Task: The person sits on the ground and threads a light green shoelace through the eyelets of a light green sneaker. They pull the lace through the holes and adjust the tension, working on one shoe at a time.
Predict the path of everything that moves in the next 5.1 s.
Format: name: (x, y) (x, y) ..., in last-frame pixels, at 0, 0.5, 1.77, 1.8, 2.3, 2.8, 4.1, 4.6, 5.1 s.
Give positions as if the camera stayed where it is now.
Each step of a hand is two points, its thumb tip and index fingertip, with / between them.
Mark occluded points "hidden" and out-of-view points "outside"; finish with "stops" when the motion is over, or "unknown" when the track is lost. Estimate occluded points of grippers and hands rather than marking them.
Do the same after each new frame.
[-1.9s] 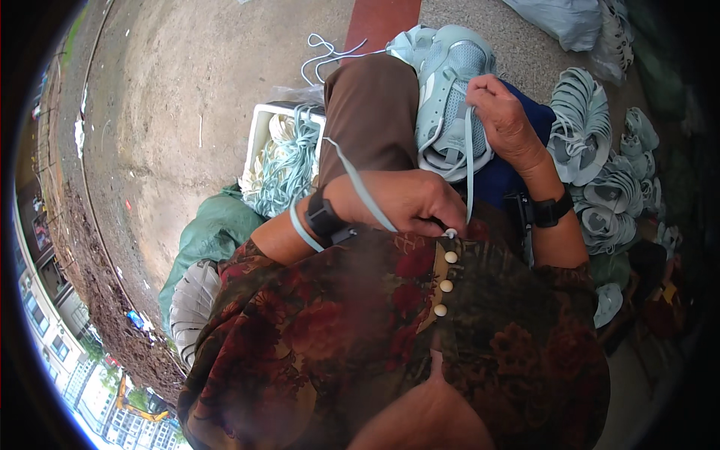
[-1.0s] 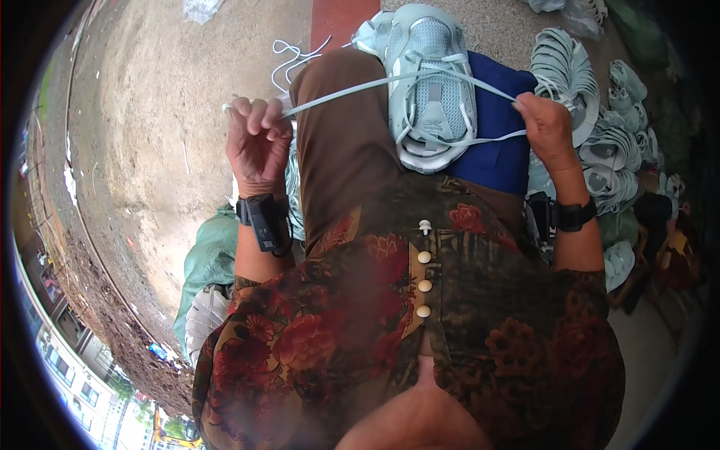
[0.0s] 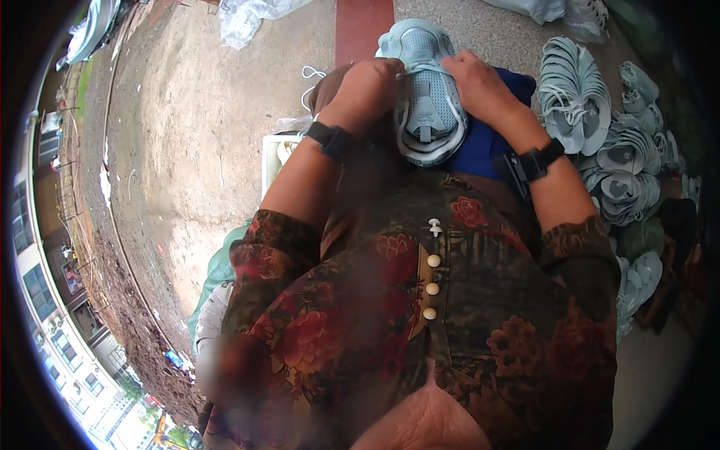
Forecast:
light green shoelace: (425, 67) (428, 63) (426, 64) (424, 64) (422, 67) (423, 66) (423, 71) (409, 66) (410, 66)
light green sneaker: (429, 93) (428, 95) (428, 87) (428, 87) (428, 87) (430, 93) (427, 88) (423, 79) (422, 79)
left hand: (395, 79)/(396, 73) (416, 74)/(414, 69) (231, 213)/(232, 213) (229, 220)/(230, 221) (285, 165)/(285, 172) (400, 86)/(395, 92) (401, 76)/(400, 81) (408, 74)/(401, 76) (411, 85)/(406, 86)
right hand: (458, 74)/(444, 62) (444, 55)/(444, 54) (615, 208)/(616, 208) (614, 211)/(615, 211) (567, 167)/(573, 175) (451, 63)/(457, 69) (451, 82)/(453, 83) (431, 74)/(432, 72) (420, 75)/(422, 76)

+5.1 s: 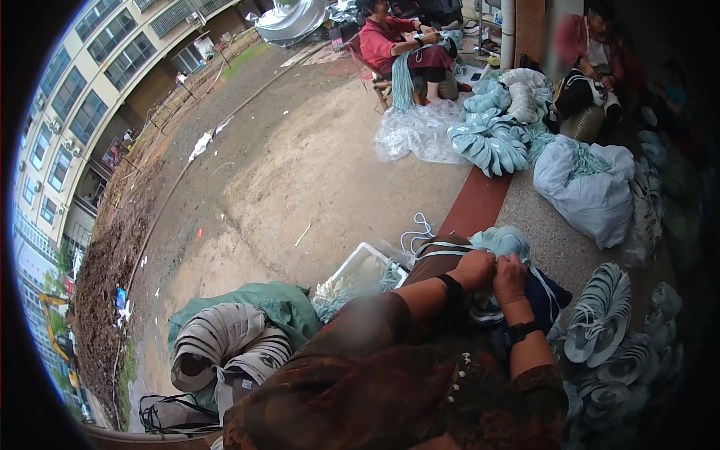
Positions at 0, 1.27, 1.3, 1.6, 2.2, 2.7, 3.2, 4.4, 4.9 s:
light green shoelace: (496, 255) (501, 260) (504, 261) (514, 255) (498, 267) stops
light green sneaker: (497, 268) (493, 278) (493, 279) (503, 283) (498, 278) stops
left hand: (490, 268)/(486, 267) (481, 266)/(478, 264) (481, 266)/(478, 263) (503, 273)/(501, 269) (346, 242)/(343, 243) (450, 248)/(452, 244) (492, 251)/(491, 249) (452, 244)/(453, 246) (441, 261)/(444, 258)
right hand: (499, 264)/(500, 265) (518, 262)/(516, 266) (531, 261)/(527, 265) (535, 247)/(532, 261) (601, 345)/(607, 334) (560, 293)/(559, 294) (516, 259)/(515, 265) (565, 291)/(567, 286) (561, 301)/(562, 301)

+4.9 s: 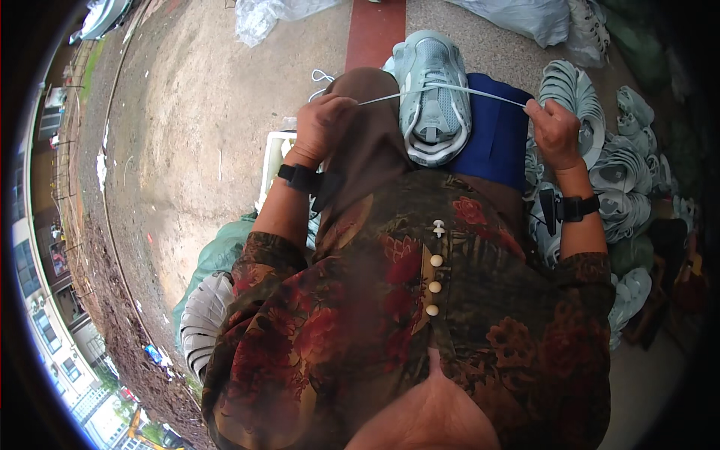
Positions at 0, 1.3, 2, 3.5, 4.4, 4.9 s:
left hand: (350, 109)/(352, 105) (238, 211)/(238, 211) (403, 92)/(398, 97) (406, 89)/(404, 94) (414, 90)/(407, 91) (418, 86)/(408, 89)
right hand: (532, 109)/(533, 108) (600, 213)/(597, 214) (460, 84)/(468, 93) (460, 95)/(460, 94) (439, 89)/(432, 85) (445, 83)/(436, 81)

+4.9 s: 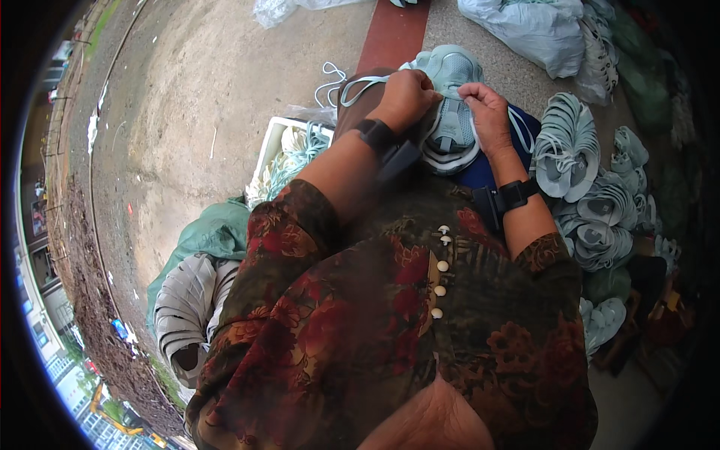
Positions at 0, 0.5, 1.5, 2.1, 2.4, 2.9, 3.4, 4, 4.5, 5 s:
light green shoelace: (449, 94) (438, 91) (450, 101) (468, 97) (464, 99) (458, 96) (473, 102) (470, 102) stops
light green sneaker: (452, 110) (444, 106) (439, 106) (446, 107) (450, 108) (446, 111) (435, 110) (423, 109) stops
left hand: (438, 95)/(427, 96) (427, 106)/(425, 104) (440, 112)/(445, 100) (466, 103)/(465, 102) (454, 111)/(454, 106) (443, 113)/(438, 110) (435, 105)/(428, 106) (437, 106)/(422, 101) (436, 107)/(437, 106) (436, 106)/(436, 101)
right hand: (465, 98)/(456, 93) (441, 108)/(445, 102) (442, 117)/(446, 102) (472, 119)/(465, 104) (475, 110)/(469, 107) (478, 107)/(478, 109) (506, 121)/(501, 116) (501, 125)/(497, 126) stops

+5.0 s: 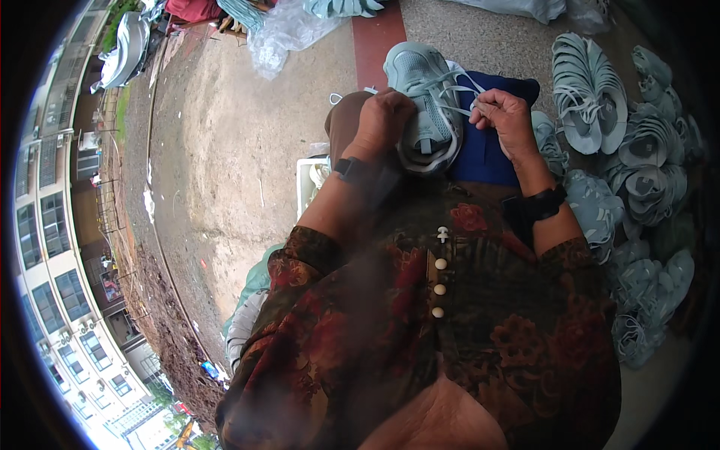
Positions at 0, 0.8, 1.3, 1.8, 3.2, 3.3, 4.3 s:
light green shoelace: (434, 93) (447, 91) (417, 95) (414, 94) (408, 96) (408, 97) (429, 104)
left hand: (411, 110)/(410, 105) (431, 101)/(430, 96) (389, 114)/(391, 118) (360, 79)/(364, 80) (367, 83)/(370, 85) (367, 84)/(370, 86) (417, 114)/(414, 111)
right hand: (478, 102)/(473, 104) (473, 103)/(467, 103) (444, 103)/(444, 105) (445, 108)/(444, 110) (437, 102)/(436, 103) (434, 101)/(434, 101) (437, 106)/(437, 99)

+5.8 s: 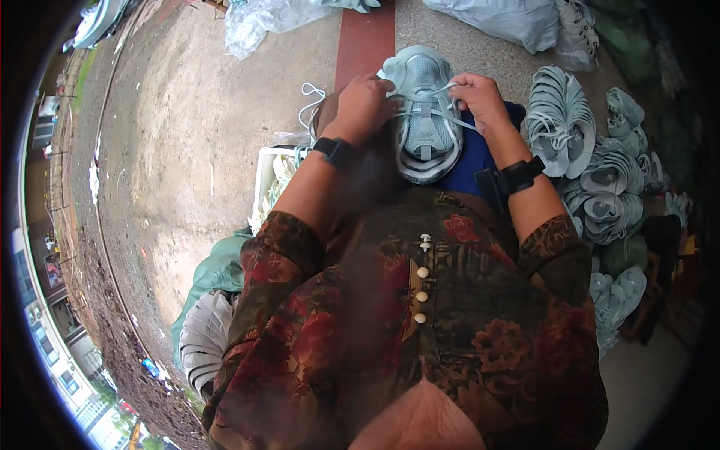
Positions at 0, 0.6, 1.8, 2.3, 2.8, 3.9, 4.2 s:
left hand: (389, 97)/(388, 84) (390, 88)/(387, 90) (411, 117)/(405, 106) (413, 123)/(411, 119) (362, 122)/(361, 112) (316, 156)/(316, 163) (395, 117)/(393, 122)
right hand: (452, 90)/(449, 87) (454, 109)/(453, 104) (439, 102)/(449, 97) (459, 125)/(457, 123) (502, 134)/(493, 127) (516, 170)/(522, 178) (459, 111)/(465, 117)

